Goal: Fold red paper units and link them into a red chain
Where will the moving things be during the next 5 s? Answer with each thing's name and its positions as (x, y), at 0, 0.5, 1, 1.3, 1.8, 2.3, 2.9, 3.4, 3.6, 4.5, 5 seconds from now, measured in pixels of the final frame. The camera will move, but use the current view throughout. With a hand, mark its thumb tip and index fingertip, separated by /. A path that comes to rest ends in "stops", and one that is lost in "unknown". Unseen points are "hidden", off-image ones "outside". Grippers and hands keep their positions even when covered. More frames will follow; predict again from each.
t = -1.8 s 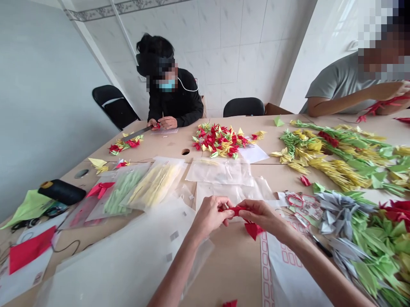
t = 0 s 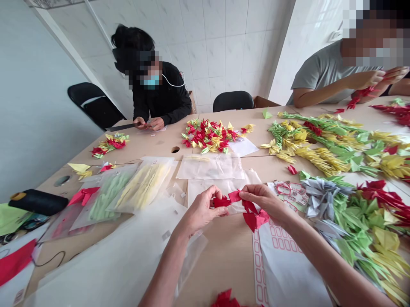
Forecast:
red origami paper chain: (242, 203) (242, 204) (241, 202) (236, 197) (234, 197) (233, 198) (233, 202) (233, 204) stops
left hand: (231, 210)/(221, 204) (226, 209)/(220, 203) (227, 209)/(220, 203) (227, 204)/(219, 201) (228, 202)/(218, 201) (231, 205)/(223, 200) (229, 203)/(226, 196) (225, 204)/(225, 197) (226, 205)/(225, 199) (224, 206)/(220, 204) (225, 213)/(222, 206)
right hand: (240, 192)/(244, 203) (241, 194)/(247, 204) (239, 195)/(245, 204) (238, 194)/(243, 203) (241, 195)/(241, 202) (239, 196)/(239, 203) (237, 203)/(235, 201) (237, 201)/(240, 205) (243, 200)/(244, 202) (238, 197)/(240, 205) (237, 199)/(239, 206)

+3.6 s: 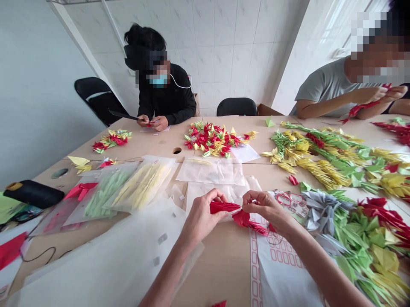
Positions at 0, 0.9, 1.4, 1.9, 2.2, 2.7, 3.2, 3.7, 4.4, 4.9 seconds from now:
red origami paper chain: (236, 213) (234, 210) (236, 213) (241, 216) (241, 215) (239, 217) (236, 219) (231, 223) (231, 224) (245, 224)
left hand: (227, 212)/(227, 206) (225, 213)/(221, 210) (225, 219)/(223, 213) (231, 217)/(227, 213) (234, 215)/(230, 213) (236, 215)/(231, 214) (233, 220)/(233, 219) (222, 214)/(221, 213) (215, 231)/(225, 226) (224, 229)/(224, 223)
right hand: (244, 208)/(245, 209) (240, 205)/(241, 213) (239, 206)/(240, 214) (243, 207)/(242, 213) (243, 207)/(242, 214) (241, 209)/(239, 215) (235, 212)/(234, 218) (237, 233)/(227, 203) (243, 222)/(234, 223) (254, 215)/(247, 219)

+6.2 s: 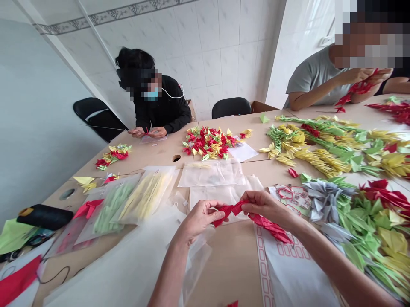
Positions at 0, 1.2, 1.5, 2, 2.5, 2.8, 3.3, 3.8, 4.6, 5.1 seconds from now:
left hand: (229, 212)/(232, 208) (224, 215)/(229, 220) (226, 218)/(230, 223) (225, 215)/(228, 221) (224, 214)/(226, 222) (223, 215)/(224, 220) (225, 211)/(228, 219) (231, 220)/(229, 200) (237, 218)/(233, 205) (233, 216)/(231, 209)
right hand: (241, 206)/(240, 210) (241, 200)/(244, 207) (240, 200)/(243, 207) (240, 201)/(245, 208) (242, 204)/(243, 209) (241, 206)/(243, 210) (243, 201)/(248, 209) (242, 200)/(247, 209) (238, 204)/(242, 211) (243, 207)/(242, 210)

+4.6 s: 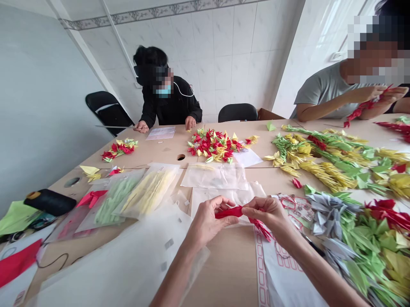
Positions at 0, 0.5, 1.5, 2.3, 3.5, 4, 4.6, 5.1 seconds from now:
left hand: (240, 222)/(237, 209) (236, 220)/(234, 213) (234, 221)/(233, 215) (235, 222)/(234, 217) (238, 222)/(235, 207) (237, 223)/(236, 221) stops
right hand: (242, 208)/(245, 216) (246, 212)/(245, 215) (250, 211)/(250, 217) (254, 214)/(253, 220) (243, 215)/(241, 218) (245, 212)/(246, 220) (244, 213)/(243, 223) (244, 213)/(242, 222)

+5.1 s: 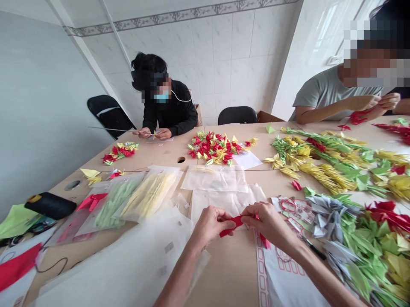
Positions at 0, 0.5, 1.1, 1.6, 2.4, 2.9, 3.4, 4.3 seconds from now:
left hand: (237, 225)/(237, 227) (240, 223)/(237, 226) (238, 222)/(237, 223) (233, 225)/(232, 225) (231, 227)/(233, 224) (228, 225)/(228, 226) (226, 237)/(225, 239) (239, 226)/(242, 226)
right hand: (244, 216)/(243, 225) (244, 222)/(237, 213) (241, 226)/(238, 220) (247, 214)/(246, 219) (242, 214)/(241, 222) (241, 221)/(236, 214) (252, 219)/(247, 221) (259, 218)/(252, 218)

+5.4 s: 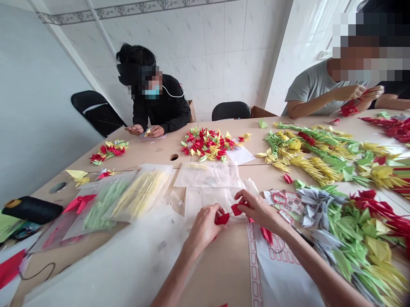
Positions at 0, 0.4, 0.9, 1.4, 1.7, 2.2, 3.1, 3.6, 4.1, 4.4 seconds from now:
left hand: (224, 227)/(226, 218) (225, 223)/(228, 216) (232, 223)/(232, 214) (232, 224)/(232, 213) (231, 224)/(232, 214) (232, 226)/(231, 215) (230, 217)/(231, 208) (230, 215)/(227, 214) (232, 218)/(228, 215) (232, 218)/(228, 215)
right hand: (240, 206)/(237, 202) (239, 203)/(241, 197) (241, 199)/(240, 193) (241, 201)/(241, 194) (240, 201)/(240, 194) (242, 200)/(240, 195) (244, 203)/(243, 204) (246, 208)/(241, 212) (246, 211)/(244, 216) (246, 212)/(246, 217)

